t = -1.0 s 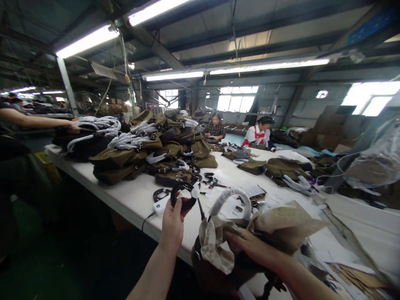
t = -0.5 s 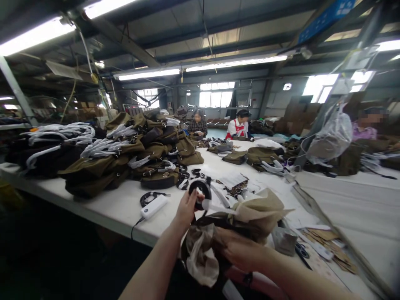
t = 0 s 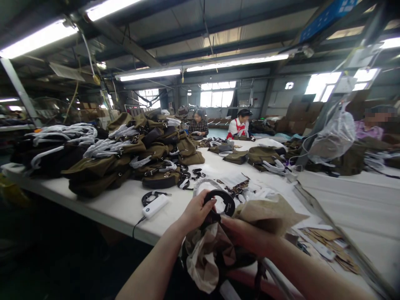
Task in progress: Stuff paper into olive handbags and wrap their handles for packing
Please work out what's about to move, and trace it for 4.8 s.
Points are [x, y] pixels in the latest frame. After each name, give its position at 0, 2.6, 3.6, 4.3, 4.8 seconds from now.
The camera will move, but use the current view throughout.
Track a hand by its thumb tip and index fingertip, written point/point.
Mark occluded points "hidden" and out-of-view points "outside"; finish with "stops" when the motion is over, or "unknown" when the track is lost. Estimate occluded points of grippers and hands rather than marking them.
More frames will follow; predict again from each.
olive handbag with white-wrapped handles: [228, 258] [212, 239] [208, 232] [205, 235] [217, 237]
crumpled beige stuffing paper: [259, 221] [249, 202] hidden [237, 200] [210, 224]
left hand: [217, 202]/[216, 201] [193, 237]/[189, 220] [187, 219]/[189, 216] [217, 224]/[221, 224] unknown
right hand: [220, 217]/[213, 228] [204, 223]/[209, 229] unknown

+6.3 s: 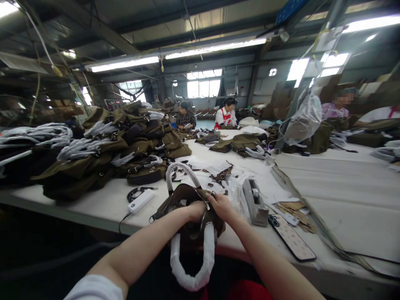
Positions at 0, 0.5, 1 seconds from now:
olive handbag with white-wrapped handles: [191, 221] [172, 241] outside
left hand: [215, 218]/[215, 214] [177, 242]/[178, 238] outside
right hand: [207, 194]/[213, 206] [200, 203]/[196, 215] [191, 254]/[198, 267]

